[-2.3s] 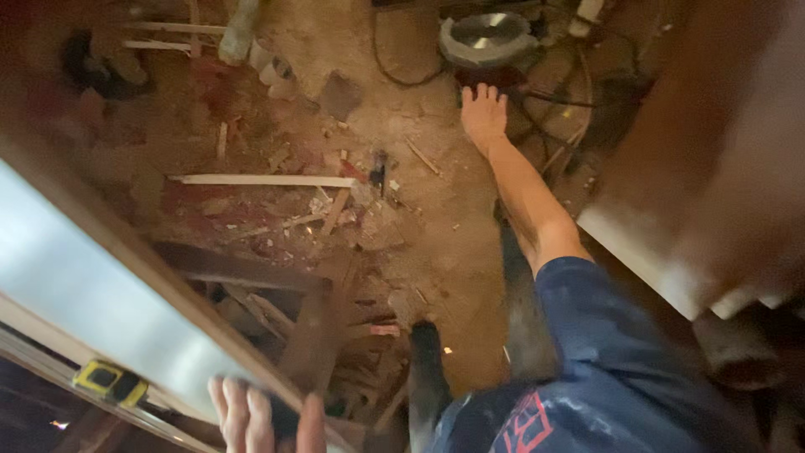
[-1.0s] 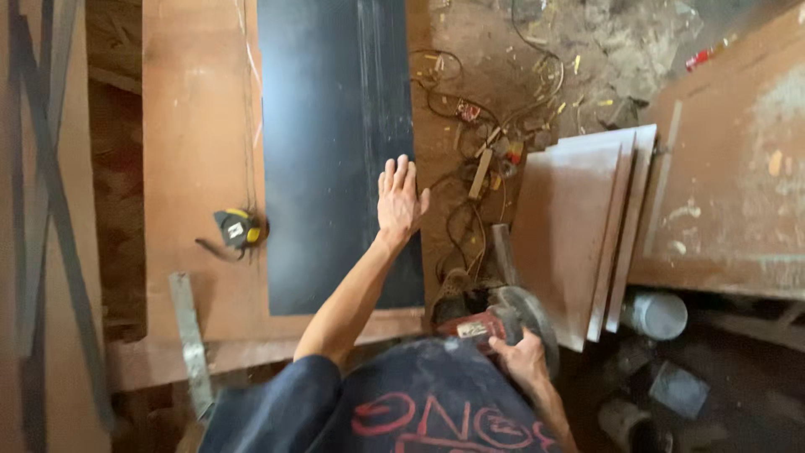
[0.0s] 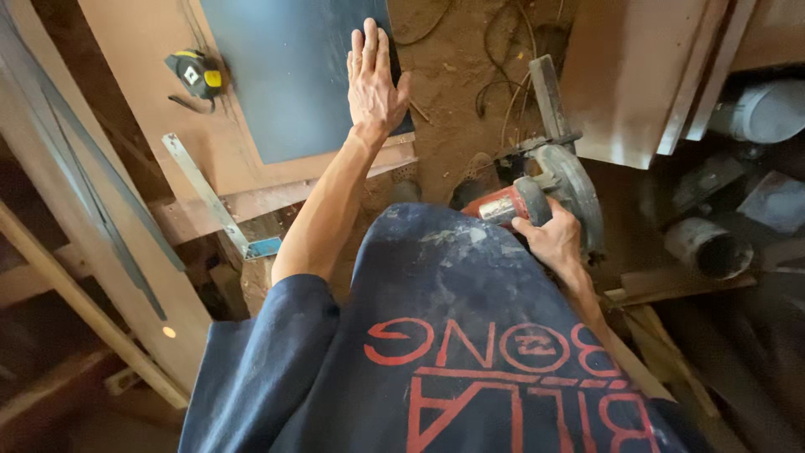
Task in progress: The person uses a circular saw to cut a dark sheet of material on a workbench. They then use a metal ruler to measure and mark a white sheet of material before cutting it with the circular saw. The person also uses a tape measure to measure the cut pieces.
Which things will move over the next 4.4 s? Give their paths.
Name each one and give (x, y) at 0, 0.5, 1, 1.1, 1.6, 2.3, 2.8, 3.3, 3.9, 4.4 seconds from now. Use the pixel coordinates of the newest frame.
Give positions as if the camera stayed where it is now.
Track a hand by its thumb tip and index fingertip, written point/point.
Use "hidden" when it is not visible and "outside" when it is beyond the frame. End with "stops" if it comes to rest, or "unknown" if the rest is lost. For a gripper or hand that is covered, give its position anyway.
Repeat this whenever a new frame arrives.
red and grey circular saw: (538, 199) (510, 184) (481, 189) (486, 188) (497, 193) (497, 191) (540, 164) (519, 115) (506, 124) (508, 119)
dark blue-grey sheet: (302, 69) (302, 69) (341, 15) (340, 11) outside outside outside stops
left hand: (406, 75)/(378, 31) (390, 73)/(365, 30) (327, 74)/(282, 35) (329, 73)/(285, 29) (409, 100)/(432, 39) (441, 119)/(464, 78) (445, 13)/outside (452, 17)/outside (438, 30)/outside (443, 32)/outside
right hand: (516, 220)/(531, 199) (489, 204)/(516, 185) (455, 203)/(477, 193) (458, 203)/(479, 194) (461, 206)/(490, 189) (465, 210)/(492, 200) (495, 181)/(527, 165) (455, 132)/(487, 111) (435, 130)/(455, 115) (436, 116)/(455, 117)

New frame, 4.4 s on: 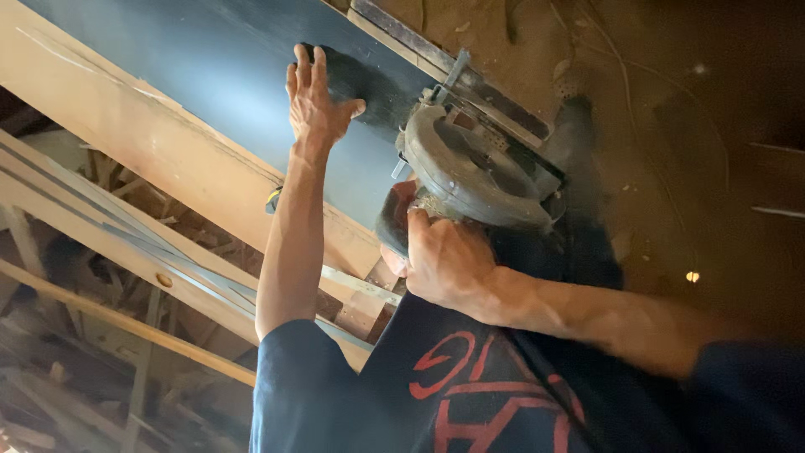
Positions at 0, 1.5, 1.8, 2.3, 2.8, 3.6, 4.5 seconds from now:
red and grey circular saw: (465, 174) (443, 188) (429, 187) (417, 186) (396, 157) (406, 122) (384, 118)
dark blue-grey sheet: (226, 69) (280, 134) (252, 125) (249, 119) (177, 42) stops
left hand: (362, 110)/(317, 49) (302, 161)/(251, 181) (301, 166)/(254, 186) (312, 166)/(269, 182) (284, 60)/(225, 12) (307, 58)/outside (307, 68)/(242, 9)
right hand: (407, 253)/(423, 226) (440, 230)/(443, 191) (423, 231)/(428, 190) (410, 235)/(413, 189) (383, 234)/(389, 181) (361, 215)/(374, 189) (335, 213)/(350, 181)

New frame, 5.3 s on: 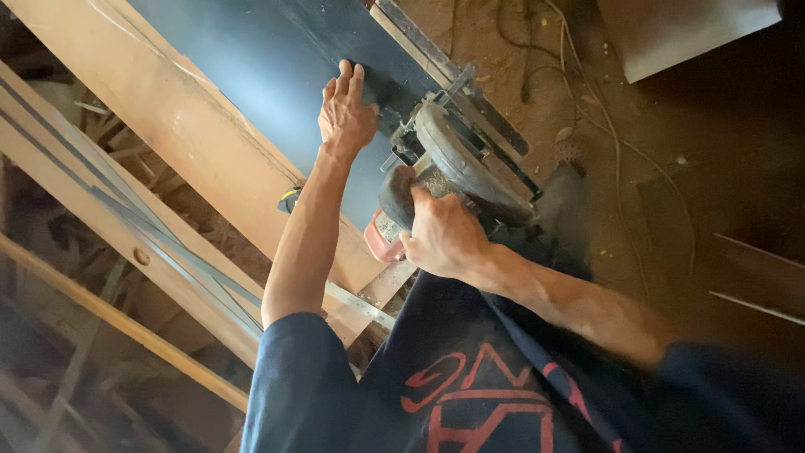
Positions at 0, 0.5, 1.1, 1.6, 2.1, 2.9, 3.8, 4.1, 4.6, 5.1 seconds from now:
red and grey circular saw: (440, 170) (437, 155) (407, 136) (391, 117) (345, 106) (324, 153) (347, 164) (348, 156) (351, 160) (346, 156)
left hand: (374, 111)/(357, 65) (372, 102)/(357, 42) (355, 89)/(335, 44) (344, 75)/(348, 61) (239, 201)/(230, 194) (437, 223)/(417, 220) (470, 238)/(451, 224) (470, 236)/(450, 224) (462, 228)/(449, 223) (462, 227)/(434, 208)
right hand: (403, 235)/(416, 202) (407, 214)/(415, 179) (379, 196)/(384, 169) (358, 179)/(363, 152) (299, 156)/(319, 162) (302, 213)/(300, 199) (313, 204)/(315, 201) (317, 196)/(320, 196) (312, 197)/(321, 193) (310, 196)/(318, 189)

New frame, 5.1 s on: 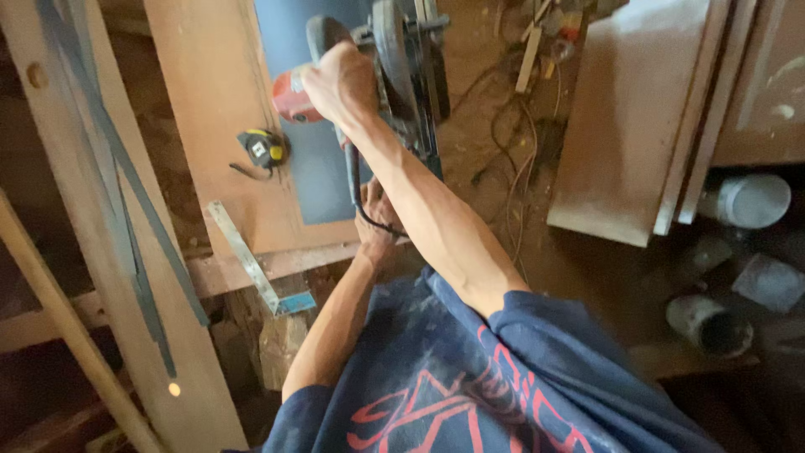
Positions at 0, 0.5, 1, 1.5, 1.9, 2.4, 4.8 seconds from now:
red and grey circular saw: (367, 73) (372, 92) (383, 80) (383, 80) (383, 80) (383, 80) (371, 82)
left hand: (398, 211)/(390, 179) (401, 203)/(399, 181) (414, 215)/(400, 191) (415, 213)/(401, 184) (416, 210)/(403, 182) (410, 201)/(403, 177) (456, 191)/(426, 169)
right hand: (318, 70)/(326, 73) (310, 95)/(343, 57) (449, 203)/(455, 195) (446, 190)/(458, 186) (447, 192)/(457, 189) (387, 153)/(408, 123) (326, 80)/(331, 91)

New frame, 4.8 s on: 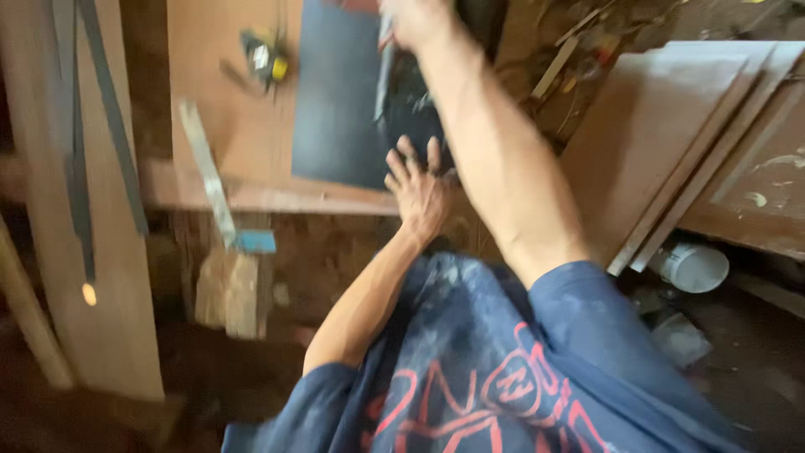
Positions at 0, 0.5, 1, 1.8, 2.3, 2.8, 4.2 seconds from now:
red and grey circular saw: (409, 15) outside outside outside hidden hidden outside
left hand: (454, 172)/(431, 139) (445, 190)/(436, 154) (447, 191)/(434, 160) (445, 114)/(433, 81) (455, 112)/(442, 78) (468, 105)/(448, 53) (450, 120)/(441, 72)
right hand: outside/(362, 6) outside outside outside unknown

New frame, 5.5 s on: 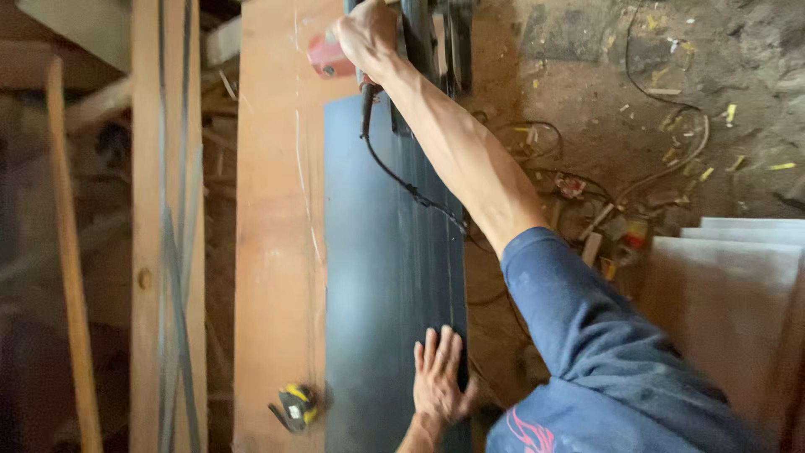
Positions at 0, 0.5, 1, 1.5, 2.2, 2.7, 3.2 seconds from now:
red and grey circular saw: (400, 44) (523, 188) (650, 337) (603, 295) (538, 277) (522, 271) (522, 271)
left hand: (474, 380)/(453, 335) (503, 371)/(477, 330) (605, 372)/(590, 346) (615, 328)/(602, 322) (584, 335)/(576, 335) (591, 325)/(584, 324) (560, 389)/(552, 378)
right hand: (346, 31)/(349, 39) (526, 228)/(531, 232) (645, 367)/(638, 337) (599, 340)/(584, 309) (536, 300)/(525, 297) (548, 299)/(537, 292) (511, 329)/(507, 316)

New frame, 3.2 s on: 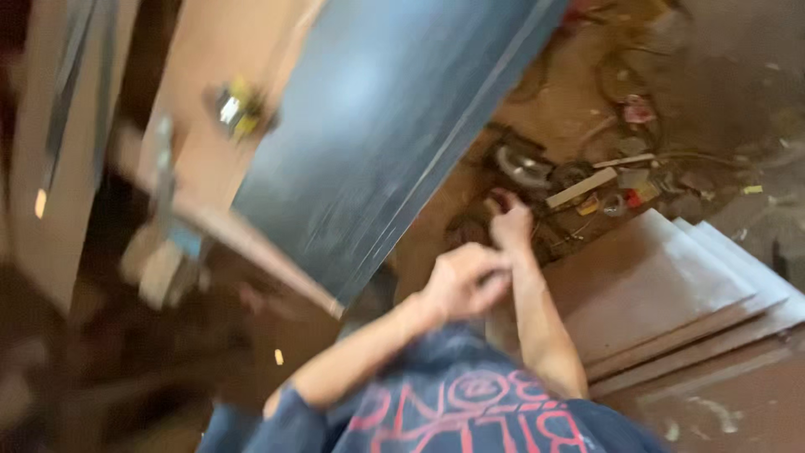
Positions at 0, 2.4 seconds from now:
left hand: (498, 272)/(502, 260) (457, 218)/(451, 199)

